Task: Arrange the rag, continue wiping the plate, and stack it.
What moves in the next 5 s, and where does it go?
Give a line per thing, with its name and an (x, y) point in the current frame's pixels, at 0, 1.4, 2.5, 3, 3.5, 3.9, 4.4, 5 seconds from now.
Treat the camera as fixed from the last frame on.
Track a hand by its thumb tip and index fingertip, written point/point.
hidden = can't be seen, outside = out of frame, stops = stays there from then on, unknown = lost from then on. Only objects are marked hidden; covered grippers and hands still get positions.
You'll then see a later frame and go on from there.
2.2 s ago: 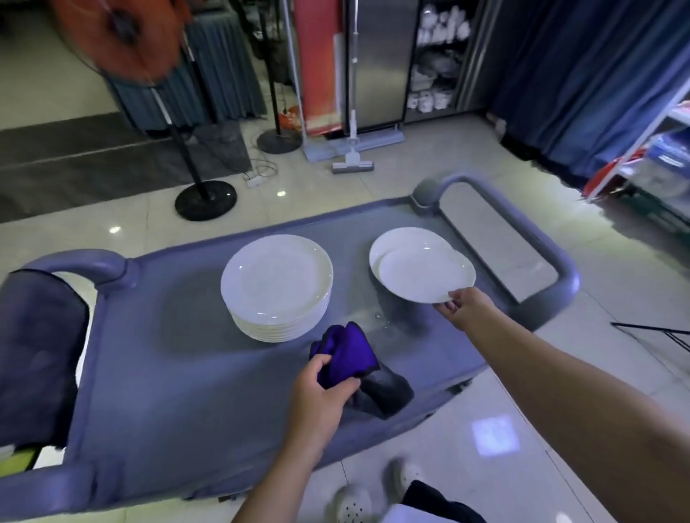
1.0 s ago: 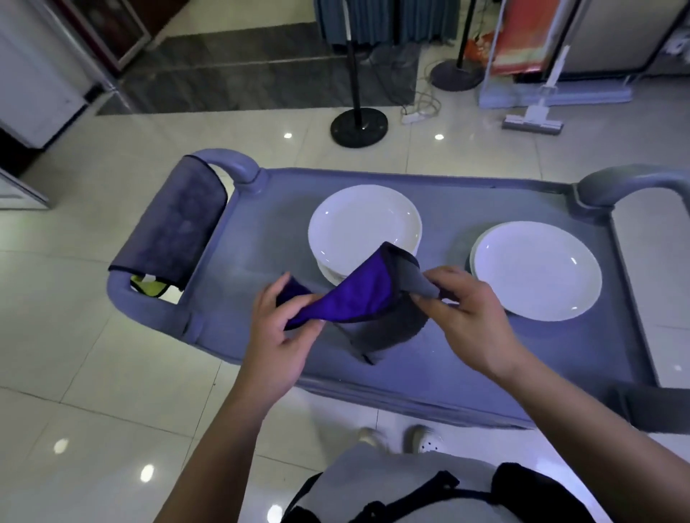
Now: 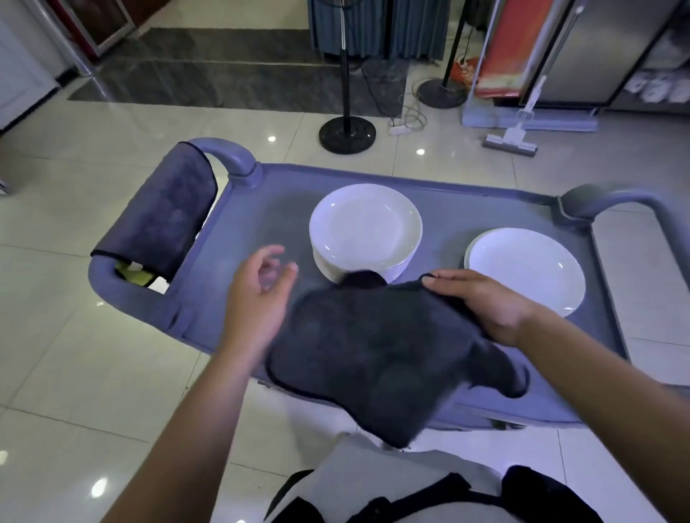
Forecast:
gray and purple rag: (383, 350) (514, 305) (455, 345) (451, 363) (480, 362) (466, 321) (441, 358) (438, 377)
left hand: (292, 264)/(291, 257) (372, 285)/(396, 290) (376, 319)/(376, 314) (436, 344)/(458, 339) (417, 363)/(434, 329) (426, 316)/(416, 302) (421, 312)/(432, 296) (402, 356)/(424, 343)
right hand: (422, 286)/(408, 296) outside/(669, 245) (572, 359)/(561, 354) (431, 383)/(443, 346) (518, 363)/(507, 337) (529, 349)/(519, 336) (490, 342)/(488, 335) (478, 408)/(487, 376)

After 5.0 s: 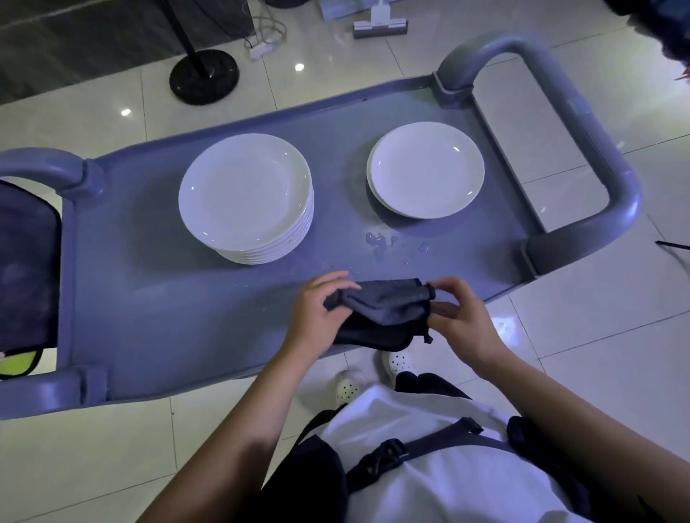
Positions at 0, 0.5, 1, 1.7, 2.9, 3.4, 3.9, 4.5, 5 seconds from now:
gray and purple rag: (383, 312) (364, 291) (363, 288) (368, 272) (366, 295) (371, 299) (386, 308) (398, 298) (363, 283)
white plate: (245, 192) (245, 192) (245, 192) (245, 192) (245, 192) (245, 196) (218, 224) (83, 281) (56, 289)
left hand: (343, 307)/(357, 287) (358, 238)/(350, 257) (347, 278)/(346, 254) (333, 322)/(352, 300) (274, 265)/(274, 264) (217, 236)/(204, 249) (188, 255)/(173, 252) (87, 327)/(44, 300) (73, 337)/(11, 293)
right hand: (426, 321)/(424, 289) (406, 257)/(399, 242) (405, 285)/(418, 266) (417, 311)/(406, 301) (365, 294)/(367, 261) (369, 302)/(367, 274) (394, 301)/(370, 290) (408, 299)/(396, 279) (369, 274)/(358, 256)

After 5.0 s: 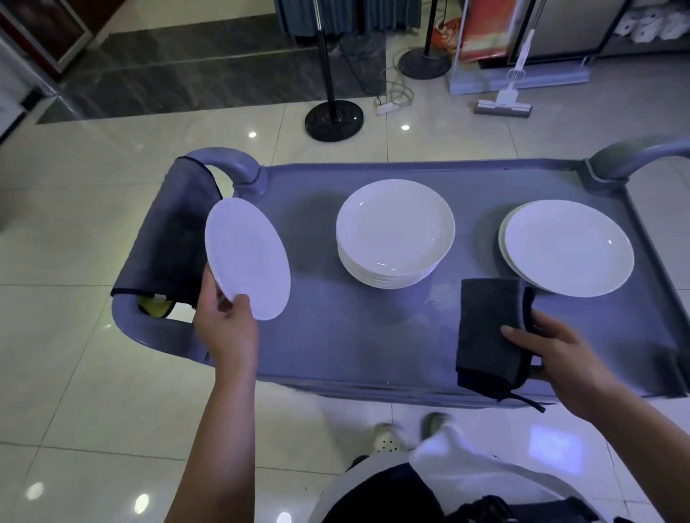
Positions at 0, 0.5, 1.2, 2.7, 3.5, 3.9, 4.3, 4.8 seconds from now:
gray and purple rag: (495, 336) (523, 146) (447, 182) (567, 125) (624, 306) outside (627, 193) (602, 299)
white plate: (248, 259) (379, 186) (534, 118) (630, 221) (596, 195) (595, 232) (642, 231) (609, 190)
left hand: (244, 301)/(221, 252) (348, 249)/(330, 190) (477, 203)/(481, 176) (622, 265)/(568, 184) (560, 279)/(516, 190) (565, 300)/(516, 235) (608, 296)/(573, 177) (563, 265)/(555, 188)
right hand: (505, 330)/(495, 309) (534, 142)/(531, 120) (494, 199)/(439, 175) (592, 167)/(546, 140) (630, 296)/(624, 291) outside (674, 213)/(613, 183) (638, 308)/(612, 291)

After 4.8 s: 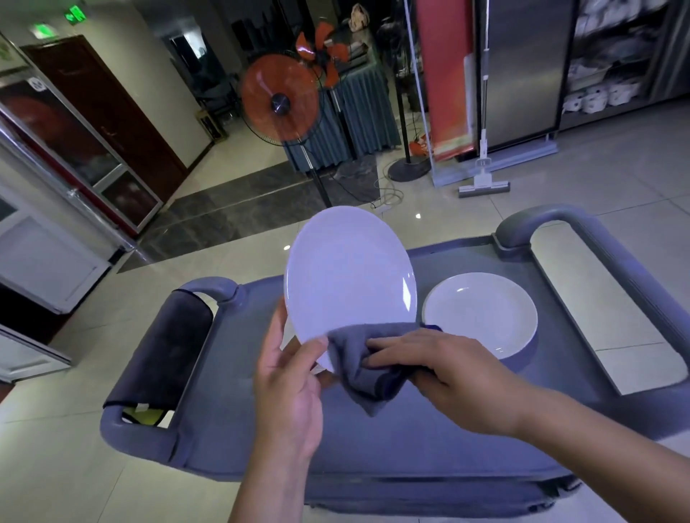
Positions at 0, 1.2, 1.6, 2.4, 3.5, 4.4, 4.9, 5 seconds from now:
gray and purple rag: (369, 361) (435, 332) (489, 331) (373, 261) (391, 397) (255, 358) (247, 390) (239, 408)
white plate: (350, 284) (380, 339) (394, 332) (371, 326) (311, 354) (247, 433) (190, 405) (196, 400)
left hand: (331, 340)/(307, 290) (341, 329)/(325, 306) (355, 364)/(349, 321) (390, 358)/(391, 307) (301, 384)/(300, 344) (211, 444)/(236, 396) (178, 433)/(183, 389) (192, 426)/(189, 386)
right hand: (412, 365)/(363, 354) (415, 367)/(423, 366) (466, 333)/(456, 331) (368, 290)/(353, 276) (432, 460)/(366, 436) (277, 410)/(250, 380) (252, 412)/(237, 412) (228, 435)/(243, 430)

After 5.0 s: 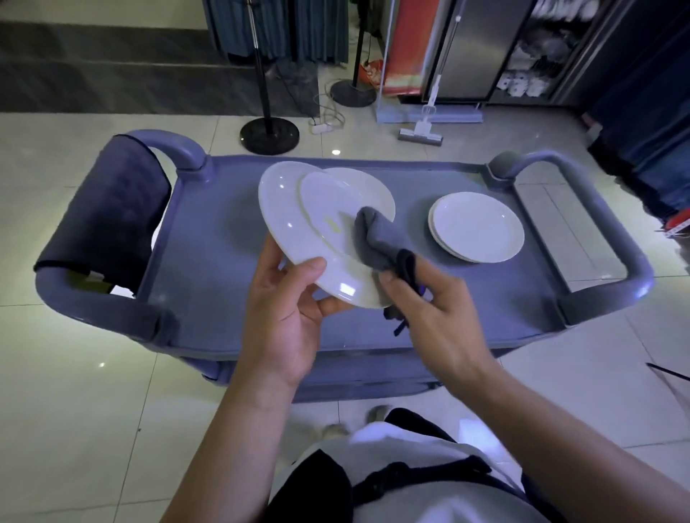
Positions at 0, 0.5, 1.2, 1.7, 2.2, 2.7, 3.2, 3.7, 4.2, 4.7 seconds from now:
gray and purple rag: (386, 248) (433, 226) (368, 262) (467, 250) (485, 296) (489, 166) (469, 269) (485, 188) (508, 294) (492, 326)
white plate: (329, 235) (353, 236) (319, 231) (385, 235) (415, 239) (455, 211) (425, 193) (494, 197) (440, 226) (415, 251)
left hand: (324, 263)/(317, 219) (345, 280)/(343, 231) (328, 253)/(342, 222) (474, 266)/(449, 221) (387, 268)/(392, 220) (441, 252)/(446, 193) (426, 244)/(416, 188) (505, 246)/(507, 181) (447, 244)/(430, 216) (411, 270)/(406, 248)
right hand: (384, 271)/(375, 274) (435, 202)/(424, 206) (351, 306)/(356, 251) (441, 281)/(439, 240) (476, 277)/(471, 267) (502, 189)/(493, 149) (495, 251)/(475, 240) (526, 181)/(513, 155) (533, 287)/(513, 271) (465, 379)/(469, 344)

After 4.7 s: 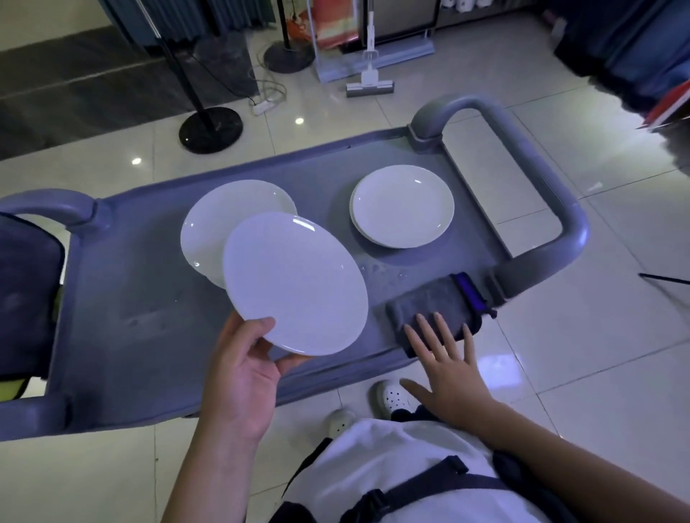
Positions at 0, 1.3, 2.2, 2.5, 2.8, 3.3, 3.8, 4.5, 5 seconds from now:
white plate: (295, 283) (406, 206) (400, 200) stops
white plate: (224, 219) (224, 219) (224, 219) (239, 226) (240, 226) (214, 221) (164, 213) (204, 213) (276, 255)
left hand: (272, 323)/(274, 289) (362, 229)/(368, 199) (253, 218)/(244, 192) (208, 266)/(195, 240) (211, 269)/(190, 242) (187, 266)/(172, 252) (157, 271)/(150, 253) (159, 261)/(164, 244) (230, 285)/(237, 242)
right hand: (403, 385)/(409, 341) (456, 191)/(460, 190) (366, 218)/(362, 202) (289, 225)/(292, 222) (294, 235)/(294, 229) (261, 207)/(261, 196) (188, 175)/(184, 174) (265, 193)/(248, 175) (352, 267)/(344, 265)

